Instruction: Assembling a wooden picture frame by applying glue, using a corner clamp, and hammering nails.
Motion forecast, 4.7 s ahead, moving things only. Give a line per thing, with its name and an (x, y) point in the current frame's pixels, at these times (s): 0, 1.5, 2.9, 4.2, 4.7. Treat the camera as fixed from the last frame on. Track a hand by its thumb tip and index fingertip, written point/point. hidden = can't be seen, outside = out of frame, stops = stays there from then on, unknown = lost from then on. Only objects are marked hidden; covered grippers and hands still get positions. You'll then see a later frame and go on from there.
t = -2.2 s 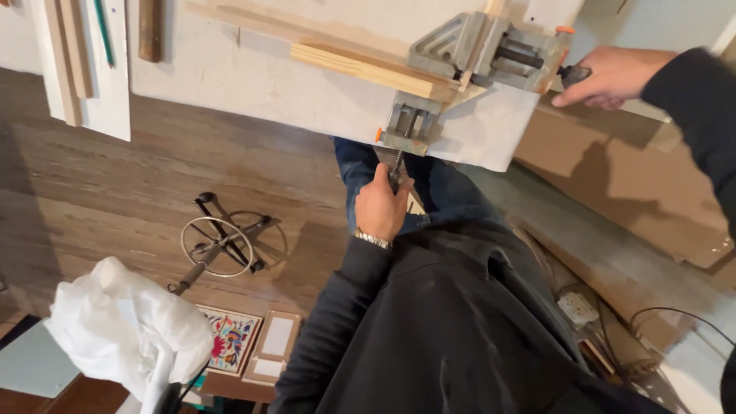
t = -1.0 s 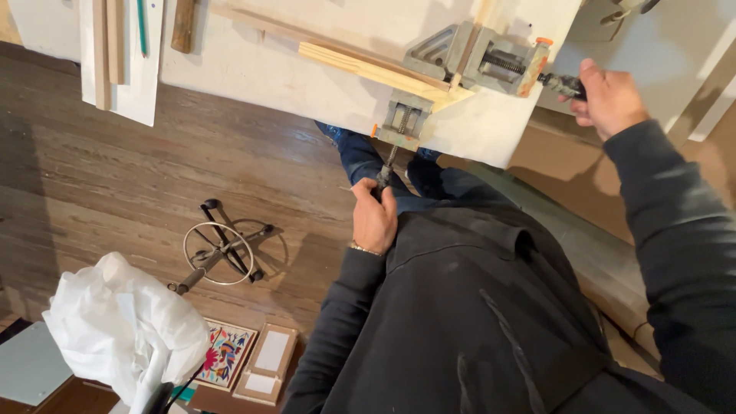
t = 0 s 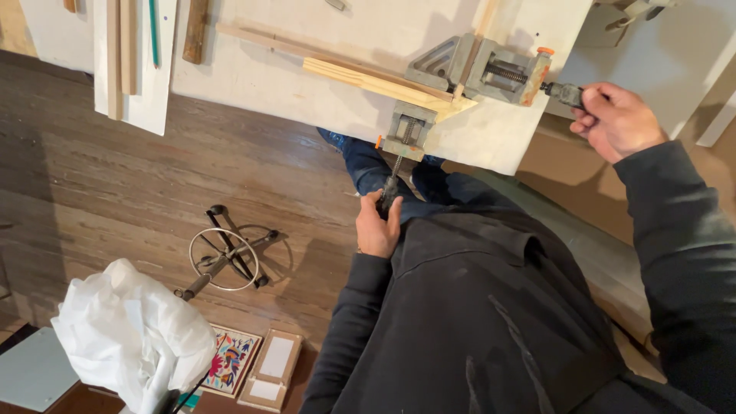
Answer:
L-shaped wooden frame piece: (454, 95) (454, 95) (451, 101) outside (518, 60)
left hand: (399, 200)/(380, 192) (426, 113)/(375, 92) (421, 94)/(400, 66) (386, 6)/outside (420, 114)/(454, 74)
right hand: (592, 90)/(581, 97) (481, 81)/(501, 15) (476, 16)/outside (550, 47)/outside (500, 87)/(526, 50)

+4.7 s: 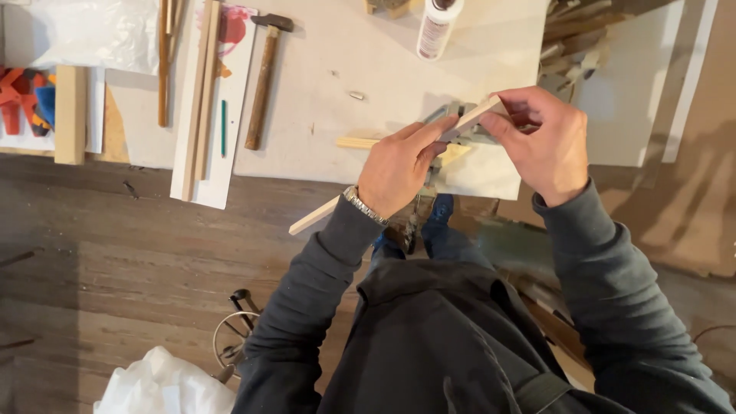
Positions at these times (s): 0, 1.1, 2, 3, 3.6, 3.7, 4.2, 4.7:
L-shaped wooden frame piece: (495, 101) (480, 129) (468, 141) (502, 204) (503, 212) stops
left hand: (435, 145)/(455, 114) (429, 158)/(439, 133) (441, 174)/(456, 138) (471, 217)/(482, 194) (473, 223)/(486, 200) stops
right hand: (487, 118)/(498, 93) (496, 164)/(493, 139) (489, 172)/(480, 144) (504, 214)/(496, 195) (505, 223)/(501, 201) (506, 225)/(501, 203) (503, 231)/(510, 207) (492, 228)/(499, 205)

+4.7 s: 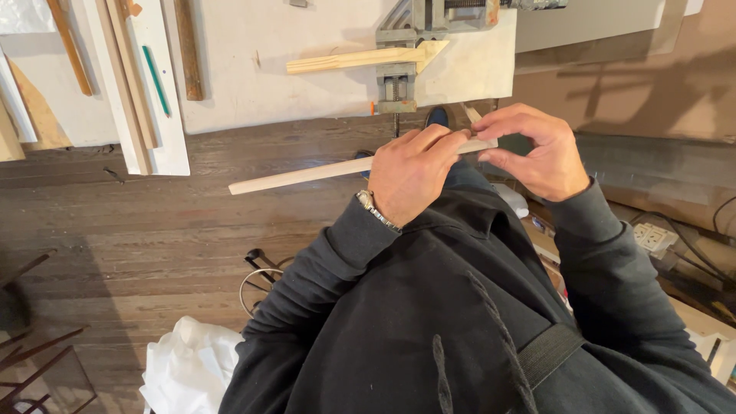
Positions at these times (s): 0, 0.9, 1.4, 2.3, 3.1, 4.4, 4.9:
L-shaped wooden frame piece: (490, 141) (490, 143) (491, 151) (495, 156) (494, 155) (485, 142) (466, 144)
left hand: (456, 161)/(466, 134) (455, 164)/(465, 138) (448, 168)/(469, 144) (458, 171)/(469, 149) (462, 174)/(470, 147) (478, 163)/(471, 144) (446, 143)/(455, 140)
right hand: (481, 162)/(485, 134) (532, 109)/(520, 100) (499, 150)/(499, 142) (558, 117)/(562, 112) (495, 166)/(488, 141) (497, 176)/(495, 159) (486, 171)/(482, 158)

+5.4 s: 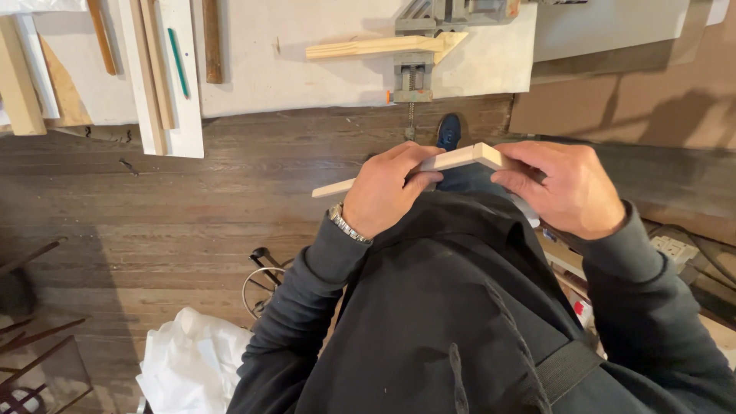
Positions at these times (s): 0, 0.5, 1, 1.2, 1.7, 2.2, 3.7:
L-shaped wooden frame piece: (481, 152) (450, 144) (322, 81) (310, 43) outside outside outside
short pine wood scrap: (373, 46) (373, 46) (373, 46) (373, 46) (373, 46) (373, 46) (332, 32)
left hand: (437, 177)/(440, 154) (414, 164)/(411, 145) (308, 125)/(301, 106) (289, 123)/(283, 98) (37, 81)/outside (370, 108)/(364, 106) (388, 46)/(388, 6)
right hand: (497, 176)/(501, 148) (474, 175)/(470, 132) (477, 139)/(482, 111) (475, 113)/(476, 84) outside outside outside

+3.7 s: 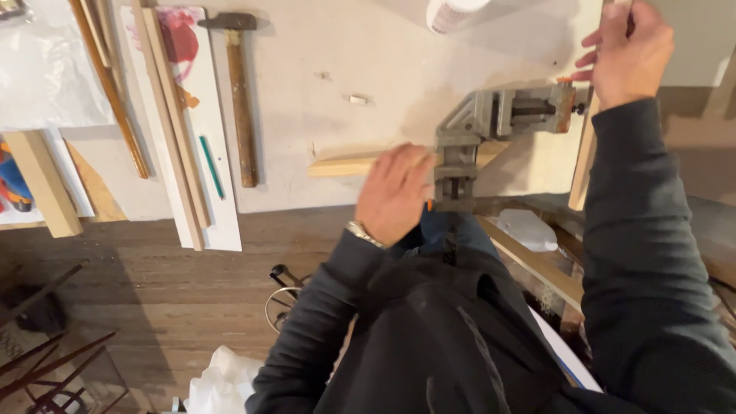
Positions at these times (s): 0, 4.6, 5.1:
L-shaped wooden frame piece: (600, 75) hidden (619, 228)
short pine wood scrap: (366, 166) (423, 157) (423, 157)
wooden-handled hammer: (240, 99) (160, 54) (175, 64)
white board with red paint stain: (198, 129) (163, 154) (213, 180)
long thin wooden strip: (168, 127) (116, 147) (131, 147)
shorter thin wooden strip: (178, 117) (110, 70) (127, 89)
left hand: (424, 184)/(425, 155) (192, 91)/(154, 52) (196, 86)/(155, 50)

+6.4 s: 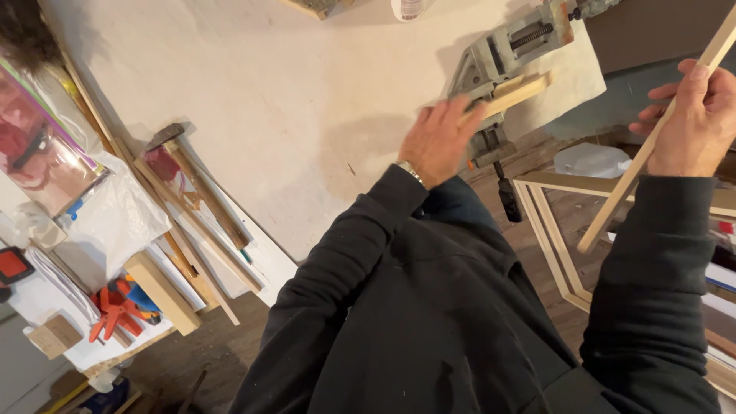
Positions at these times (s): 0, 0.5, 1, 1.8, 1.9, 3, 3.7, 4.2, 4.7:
gray metal corner clamp: (490, 71) (489, 73) (428, 116) (281, 134) (271, 131) (242, 124) stops
L-shaped wooden frame piece: (684, 94) (695, 102) (674, 95) (572, 130) (553, 132) (556, 115) stops
short pine wood scrap: (495, 103) (478, 108) (421, 147) (286, 157) (277, 157) (246, 155) (240, 167) stops
left hand: (458, 134)/(481, 102) (490, 156)/(506, 129) (455, 196)/(455, 177) (325, 204)/(317, 190) (313, 202)/(308, 190) (264, 203)/(269, 189) stops
right hand: (703, 80)/(682, 75) (703, 78)/(681, 81) (674, 62)/(651, 62) (579, 100)/(565, 101) (559, 103)/(547, 106) (508, 130)/(509, 120) (545, 52)/(551, 10) (601, 36)/(591, 35) (604, 37)/(598, 30)

